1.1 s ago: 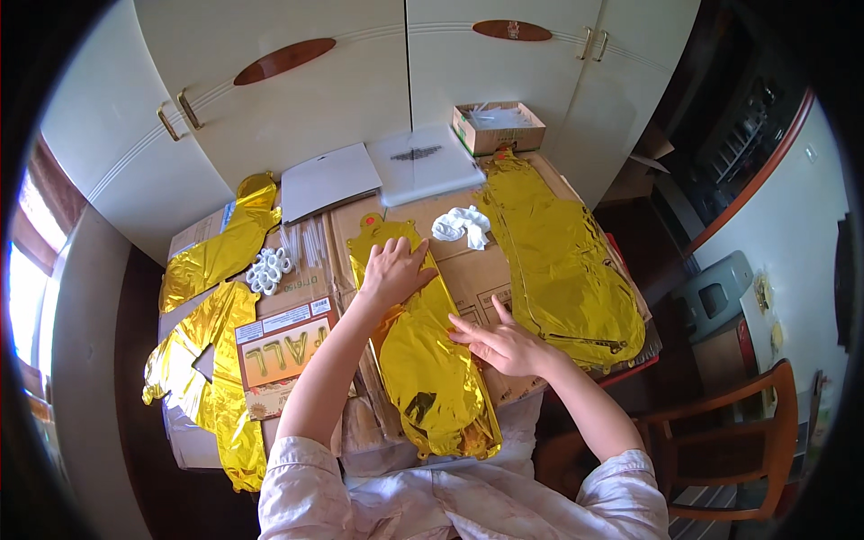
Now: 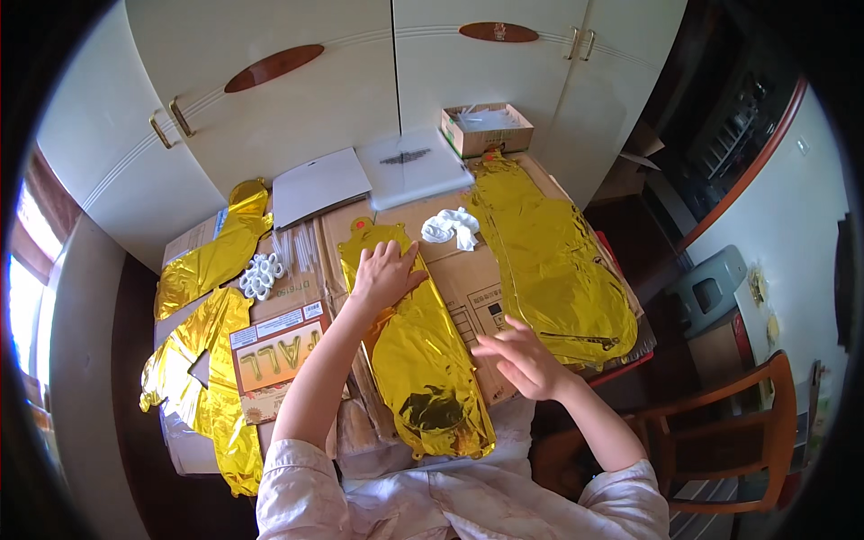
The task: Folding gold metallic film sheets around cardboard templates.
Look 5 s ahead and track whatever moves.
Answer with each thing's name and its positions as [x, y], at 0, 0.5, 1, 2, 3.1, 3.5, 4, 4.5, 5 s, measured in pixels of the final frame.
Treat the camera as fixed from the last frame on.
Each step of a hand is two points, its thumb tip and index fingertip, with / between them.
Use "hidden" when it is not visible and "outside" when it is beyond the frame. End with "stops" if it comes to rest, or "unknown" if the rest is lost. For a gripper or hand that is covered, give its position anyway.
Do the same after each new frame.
right hand: [495, 368]/[479, 338] [454, 336]/[443, 306] [476, 376]/[463, 352] [436, 327]/[427, 306] [434, 327]/[426, 306] unknown

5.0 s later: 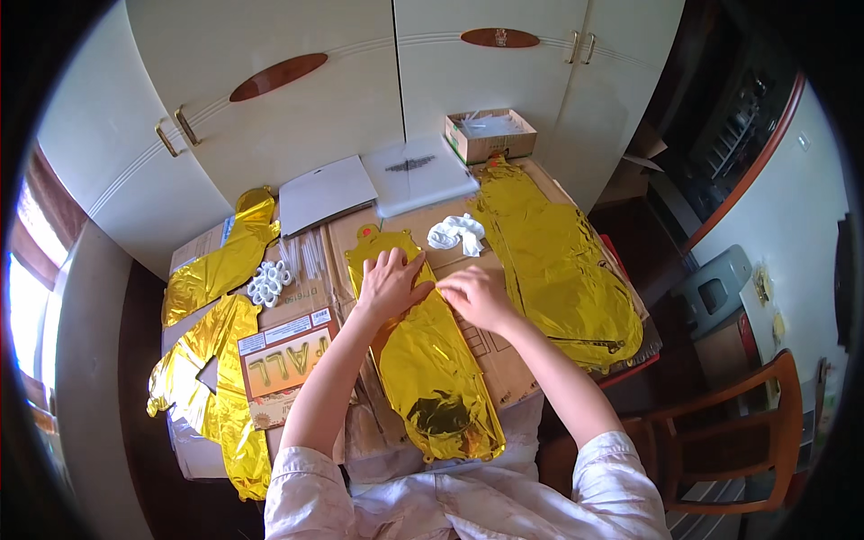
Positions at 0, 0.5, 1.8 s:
right hand: [442, 295]/[438, 286] [427, 265]/[444, 256] [447, 314]/[464, 279]

